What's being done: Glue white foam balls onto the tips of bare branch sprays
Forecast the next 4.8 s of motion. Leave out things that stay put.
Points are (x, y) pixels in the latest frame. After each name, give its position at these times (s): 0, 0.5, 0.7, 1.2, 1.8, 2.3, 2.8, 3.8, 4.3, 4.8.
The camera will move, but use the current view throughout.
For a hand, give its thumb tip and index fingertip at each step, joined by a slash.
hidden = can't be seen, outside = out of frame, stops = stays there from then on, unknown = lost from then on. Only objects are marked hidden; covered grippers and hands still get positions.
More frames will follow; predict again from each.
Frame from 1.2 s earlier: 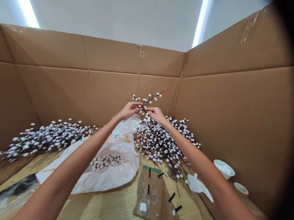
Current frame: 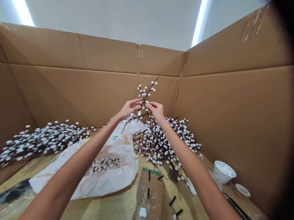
brown branch spray with white foam balls and bare tips: (149, 90) (138, 93) (134, 94) (133, 94) (134, 94) (108, 74) (64, 72) (58, 130) (119, 134) (126, 145)
tangled branch sprays with white foam balls: (144, 110) (144, 107) (144, 105) (144, 105) (150, 107) (151, 106) (148, 116) (140, 116) stops
left hand: (143, 107)/(143, 100) (140, 105)/(139, 104) (140, 108)/(141, 107) (142, 105)/(141, 105) (138, 103)/(136, 102) (118, 84)/(111, 83) (93, 94)/(81, 94) (65, 159)/(55, 139) (107, 205)/(109, 206) (117, 213)/(118, 209)
right hand: (146, 104)/(145, 104) (145, 105)/(143, 106) (143, 105)/(142, 107) (142, 106)/(142, 108) (151, 104)/(149, 104) (153, 102)/(153, 103) (155, 109)/(157, 108) (82, 162)/(86, 180) (116, 155)/(111, 170) (113, 179)/(106, 188)

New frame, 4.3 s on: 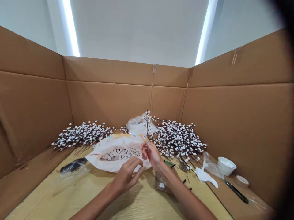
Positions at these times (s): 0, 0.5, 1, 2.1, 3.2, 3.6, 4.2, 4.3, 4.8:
brown branch spray with white foam balls and bare tips: (147, 126) (150, 134) (143, 140) (141, 142) (140, 143) (139, 143) (141, 142) (140, 142) (142, 140)
left hand: (143, 168)/(144, 168) (147, 176)/(147, 175) (149, 179)/(151, 181) (145, 180)/(146, 185) stops
right hand: (147, 138)/(142, 149) (144, 154)/(139, 161) (141, 160)/(134, 166) (136, 170)/(135, 172) (135, 170)/(137, 176) (135, 170)/(137, 176) (135, 171)/(136, 175) (134, 171)/(136, 175) (135, 170)/(136, 172)

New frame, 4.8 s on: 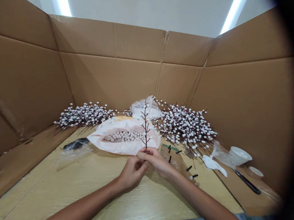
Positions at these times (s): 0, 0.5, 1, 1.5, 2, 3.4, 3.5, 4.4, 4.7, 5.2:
brown branch spray with white foam balls and bare tips: (146, 123) (135, 120) (141, 121) (145, 124) (145, 124) (144, 122) (144, 121) (147, 120) (146, 119) (147, 122)
short black glue applicator stick: (194, 176) (194, 176) (194, 176) (197, 175) (201, 157) (150, 138) (150, 139) (151, 138) (152, 137) (165, 128)
left hand: (149, 162)/(148, 169) (145, 154)/(145, 152) (148, 158)/(148, 156) (149, 160)/(149, 157) (149, 160)/(149, 159) (148, 161)/(148, 159) stops
right hand: (137, 154)/(138, 155) (152, 148)/(149, 143) (202, 171)/(196, 167) (200, 174)/(200, 174) (204, 158)/(202, 154) (156, 139)/(155, 138) (156, 138)/(155, 138) (156, 137)/(156, 136) (157, 136)/(156, 135) (170, 129)/(170, 125)

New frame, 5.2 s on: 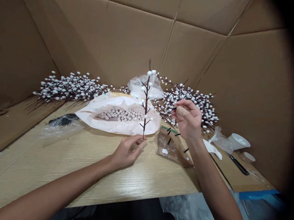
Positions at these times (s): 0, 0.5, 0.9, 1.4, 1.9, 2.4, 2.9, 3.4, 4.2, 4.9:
brown branch spray with white foam balls and bare tips: (147, 101) (154, 104) (157, 103) (157, 104) (160, 103) (159, 103) (158, 102) (156, 101) (157, 101) (159, 103)
short black glue applicator stick: (175, 108) (176, 106) (175, 107) (174, 107) (174, 106) (174, 108) (173, 109) (176, 108) (171, 113) (172, 113)
left hand: (145, 145)/(147, 141) (145, 146)/(149, 141) (146, 148)/(151, 143) (147, 148)/(151, 144) (147, 148)/(152, 144) (146, 148)/(152, 143) (146, 147)/(151, 141) (146, 147)/(150, 141) (146, 147)/(150, 142) (146, 148)/(151, 144)
right hand: (177, 110)/(178, 105) (179, 106)/(179, 104) (177, 108)/(177, 106) (178, 109)/(176, 107) (179, 108)/(176, 106) (178, 108)/(176, 108) (179, 108)/(176, 108) (181, 111)/(180, 107) (177, 116)/(176, 112) (178, 114)/(177, 112)

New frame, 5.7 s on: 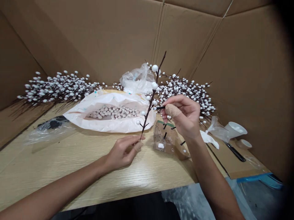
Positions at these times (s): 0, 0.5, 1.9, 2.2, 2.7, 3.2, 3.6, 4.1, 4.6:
brown branch spray with white foam balls and bare tips: (152, 98) (153, 98) (150, 107) stops
short black glue applicator stick: (160, 108) (158, 106) (182, 90) (179, 91) (178, 91) (178, 91) (182, 91) (178, 92) (179, 91)
right hand: (167, 108)/(165, 106) (166, 105)/(164, 104) (187, 96)/(187, 90) (182, 97)/(186, 92) (179, 97)/(183, 92) (179, 96)/(182, 92) (182, 97)/(187, 93) (179, 97)/(182, 93) (181, 96)/(183, 92)

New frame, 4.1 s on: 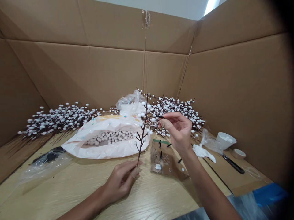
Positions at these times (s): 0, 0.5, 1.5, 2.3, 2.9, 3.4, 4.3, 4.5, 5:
brown branch spray with white foam balls and bare tips: (144, 128) (144, 128) (147, 130) (147, 130) (148, 130) (148, 130) (145, 138) (145, 139) (141, 138)
short black glue applicator stick: (161, 117) (161, 116) (159, 118) (160, 117) (160, 117) (163, 119) (191, 49) (163, 72) (145, 84)
right hand: (163, 121)/(164, 118) (164, 120)/(164, 117) (163, 122)/(164, 117) (162, 121)/(162, 117) (163, 122)/(164, 117) (166, 123)/(167, 119) (199, 54)/(198, 52) (172, 75)/(174, 74) (155, 88)/(155, 83)

